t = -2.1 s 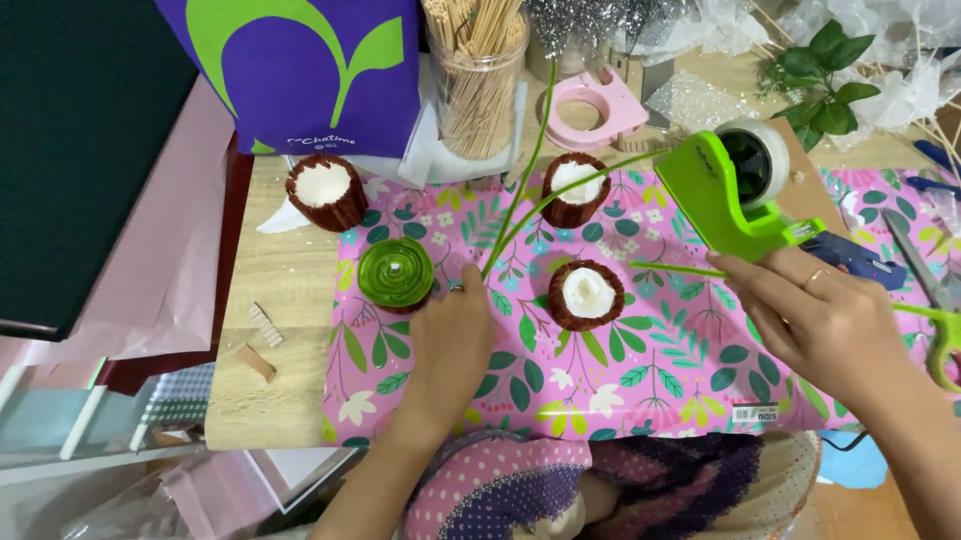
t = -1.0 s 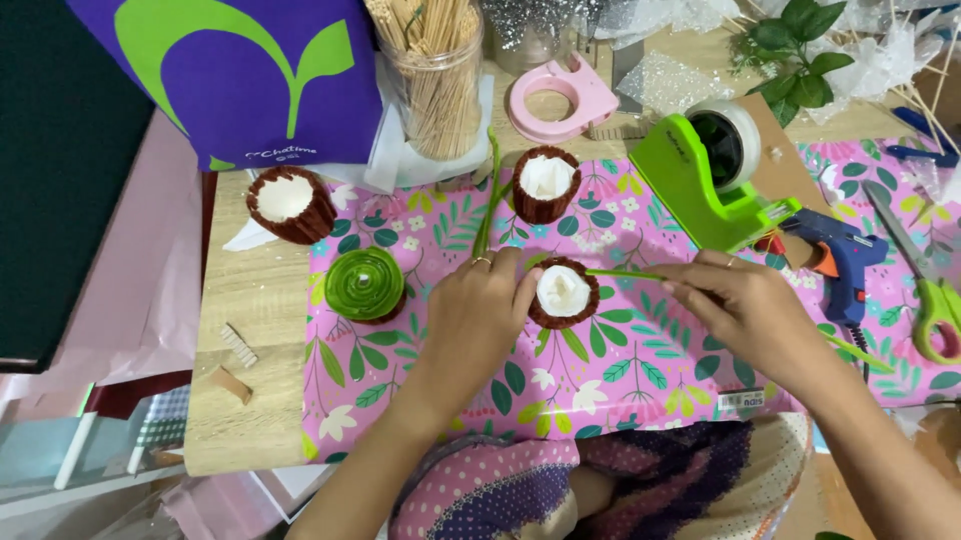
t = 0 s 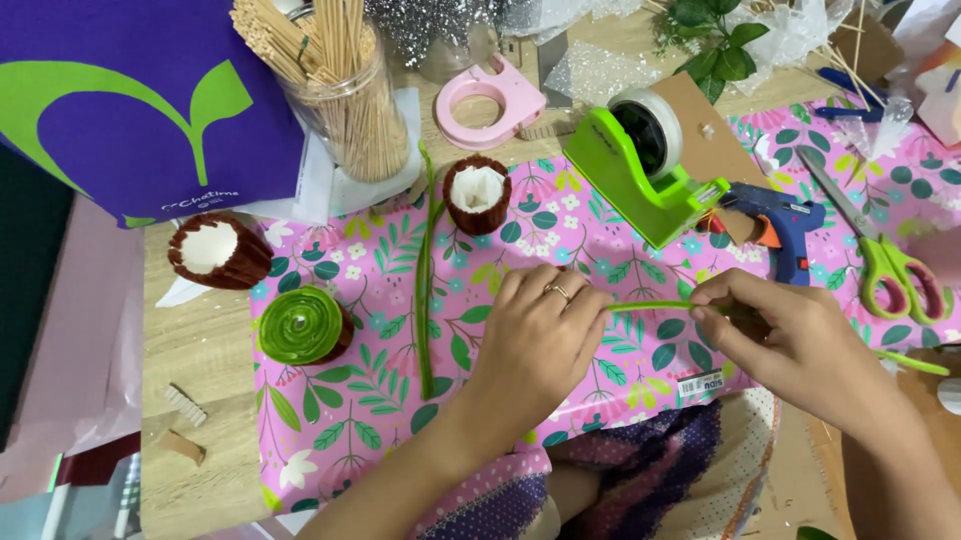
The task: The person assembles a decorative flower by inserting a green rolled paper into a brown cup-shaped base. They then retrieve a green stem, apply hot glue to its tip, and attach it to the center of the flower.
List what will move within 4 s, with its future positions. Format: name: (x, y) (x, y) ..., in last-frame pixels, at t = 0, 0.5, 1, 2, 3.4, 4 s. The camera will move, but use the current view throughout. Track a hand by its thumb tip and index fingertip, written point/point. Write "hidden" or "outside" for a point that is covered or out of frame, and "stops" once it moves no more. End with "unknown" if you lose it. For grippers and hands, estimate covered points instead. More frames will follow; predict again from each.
single green pipe cleaner: (721, 310) (663, 327) (676, 341) (647, 331) (652, 362) (648, 346)
left hand: (608, 309)/(604, 306) (611, 323)/(600, 339) (629, 348)/(623, 351) (617, 328)/(623, 334) (625, 343)/(626, 352) (631, 352)/(639, 359)
right hand: (703, 318)/(697, 319) (639, 327)/(633, 321) (661, 349)/(648, 336) (649, 327)/(654, 334) (649, 332)/(654, 335) (652, 346)/(655, 347)

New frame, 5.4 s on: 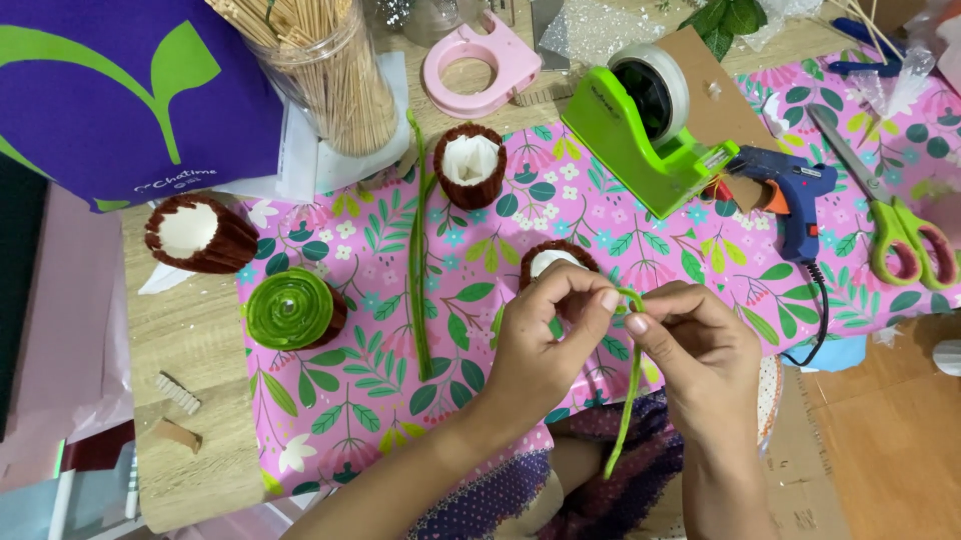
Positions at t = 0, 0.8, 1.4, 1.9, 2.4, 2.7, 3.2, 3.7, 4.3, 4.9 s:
single green pipe cleaner: (637, 353) (636, 345) (643, 344) (669, 355) (669, 357) (654, 357) (631, 353) (635, 347) (637, 344) (637, 317)
left hand: (612, 297)/(611, 312) (634, 312)/(629, 313) (633, 312)/(627, 316) (625, 319)/(630, 301) (634, 334)/(638, 330) (632, 323)/(631, 331) (628, 311)/(624, 318) (632, 313)/(629, 320) (633, 314)/(634, 319) (628, 327)/(624, 332)
right hand: (630, 321)/(640, 312) (648, 303)/(653, 296) (649, 308)/(650, 304) (658, 331)/(661, 325) (657, 333)/(661, 323) (646, 336)/(650, 323) (636, 330)/(649, 303) (647, 312)/(650, 313) (648, 310)/(651, 311) (643, 323)/(646, 322)

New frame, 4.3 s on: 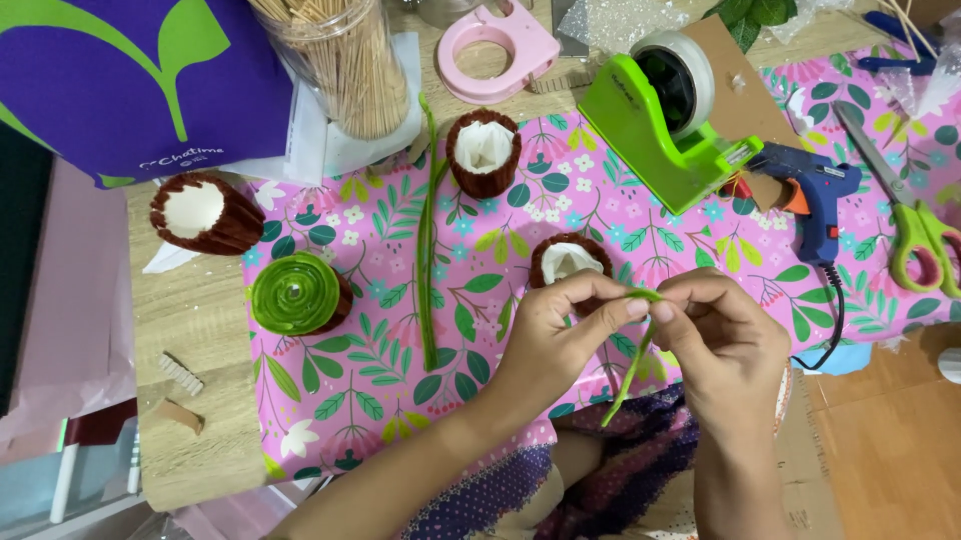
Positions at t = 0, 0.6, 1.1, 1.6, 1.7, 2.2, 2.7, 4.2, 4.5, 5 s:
single green pipe cleaner: (646, 337) (647, 309) (610, 327) (649, 334) (669, 348) (673, 344) (628, 346) (676, 358) (655, 324) (748, 299)
left hand: (644, 307)/(644, 311) (638, 320)/(633, 324) (601, 278)/(595, 288) (618, 296)/(618, 296) (632, 308)/(630, 304) (622, 309)/(618, 316) (615, 300)/(618, 295) (640, 330)/(643, 318) (647, 338)/(643, 332) (644, 339)/(633, 344)
right hand: (658, 304)/(662, 304) (653, 316)/(655, 315) (618, 287)/(623, 285) (639, 296)/(647, 295) (643, 308)/(645, 307) (644, 325)/(638, 315) (639, 309)/(641, 300) (653, 338)/(657, 337) (659, 336)/(659, 333) (689, 323)/(669, 309)

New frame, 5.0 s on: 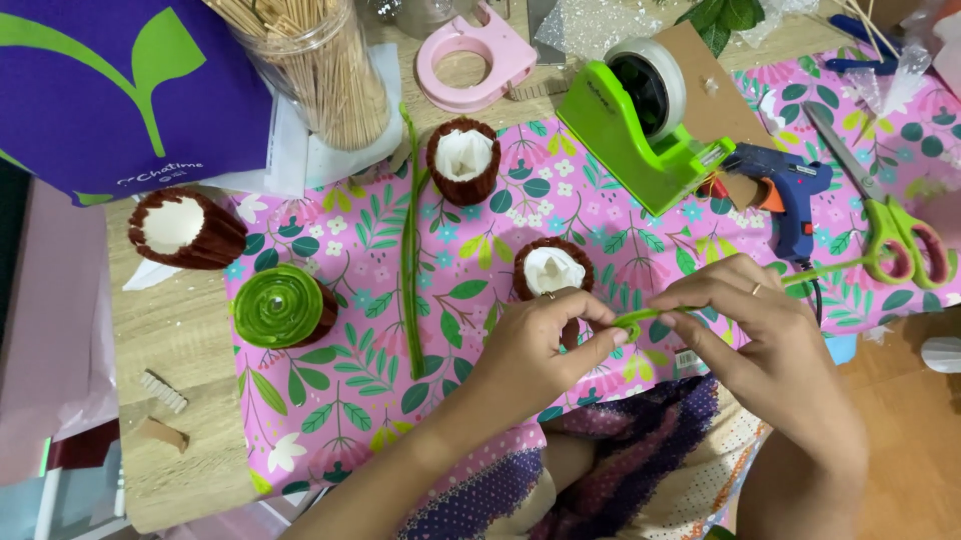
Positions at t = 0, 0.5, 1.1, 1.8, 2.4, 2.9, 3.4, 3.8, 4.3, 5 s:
single green pipe cleaner: (721, 294) (746, 266) (770, 207) (728, 193) (708, 196) (704, 188) (758, 159) (753, 172) (749, 184) (727, 176)
blue hot glue gun: (787, 181) (787, 181) (787, 181) (810, 185) (830, 193) (834, 200) (878, 319) (747, 367) (742, 367) (748, 358)
left hand: (622, 336)/(613, 342) (619, 334)/(616, 341) (624, 348)/(627, 354) (610, 316)/(616, 320) (605, 312)/(610, 320) (601, 314)/(607, 321) (600, 307)/(610, 313) (606, 314)/(613, 318) stops
right hand: (665, 319)/(646, 307) (673, 317)/(653, 316) outside (807, 218)/(817, 215) (800, 217)/(829, 214) (806, 223)/(814, 245) (827, 356)/(808, 336) (706, 381)/(700, 363) (706, 382)/(697, 370) (711, 378)/(704, 354)

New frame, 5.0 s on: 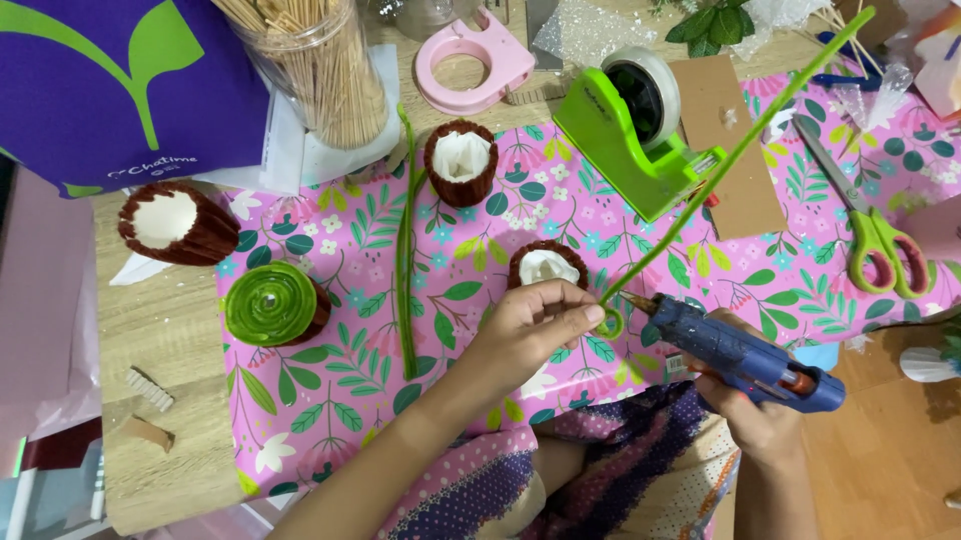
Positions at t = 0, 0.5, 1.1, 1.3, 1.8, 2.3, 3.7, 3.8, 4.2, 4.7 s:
single green pipe cleaner: (718, 175) (721, 181) (708, 193) (768, 200) (747, 192) (712, 262) (605, 291) (606, 292) (606, 297) (614, 319)
blue hot glue gun: (736, 355) (743, 352) (785, 332) (912, 277) (788, 196) (785, 211) stops
left hand: (598, 311)/(606, 313) (600, 311)/(606, 321) (601, 314)/(607, 323) (598, 312)/(606, 321) (584, 307)/(585, 320) (587, 316)/(580, 325) (560, 292)/(559, 303) (561, 291)/(560, 302) (562, 290)/(560, 298) (565, 289)/(567, 288)
right hand: (699, 375)/(693, 352) (709, 373)/(702, 356) (743, 355)/(736, 333) (847, 305)/(834, 300) (784, 226)/(800, 220) (712, 306)/(700, 277) (629, 308)/(617, 293) (627, 309)/(618, 304) (617, 315)/(610, 301) (613, 311)/(606, 296)

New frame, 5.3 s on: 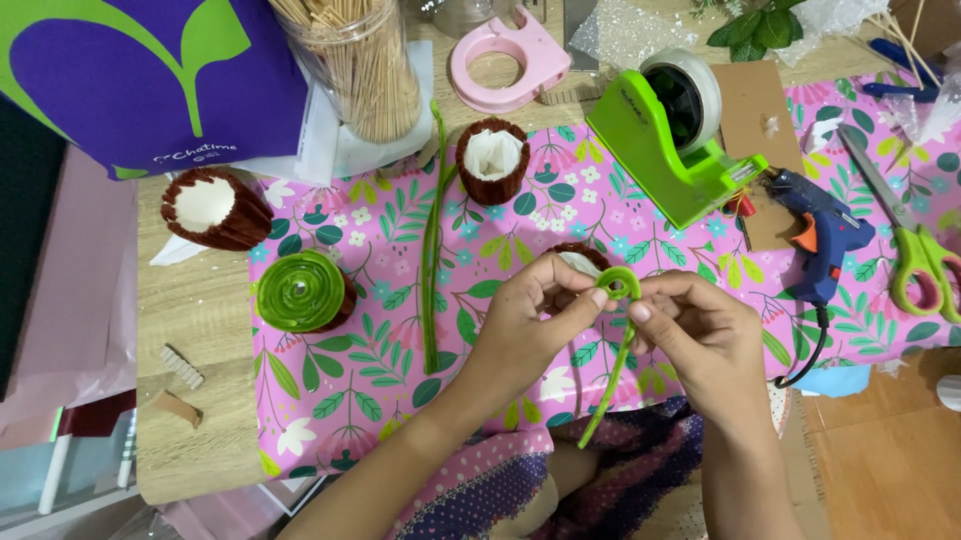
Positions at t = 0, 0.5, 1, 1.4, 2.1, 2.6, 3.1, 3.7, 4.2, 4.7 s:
single green pipe cleaner: (628, 333) (623, 335) (624, 324) (617, 310) (631, 280) (641, 280) (683, 286) (653, 311) (653, 315) (669, 311)
left hand: (605, 293)/(604, 289) (611, 298)/(607, 291) (616, 293)/(609, 288) (619, 291)/(613, 289) (619, 292)/(613, 292) (632, 301)/(622, 305) (640, 312)/(650, 297) (648, 313)/(640, 304) (635, 310)/(625, 314) (630, 313)/(620, 318)
right hand: (635, 310)/(632, 290) (633, 301)/(629, 289) (640, 289)/(634, 281) (639, 288)/(636, 282) (639, 297)/(638, 292) (647, 294)/(640, 294) (696, 299)/(685, 293) (644, 312)/(676, 312) (636, 309)/(662, 312) (622, 310)/(664, 315)

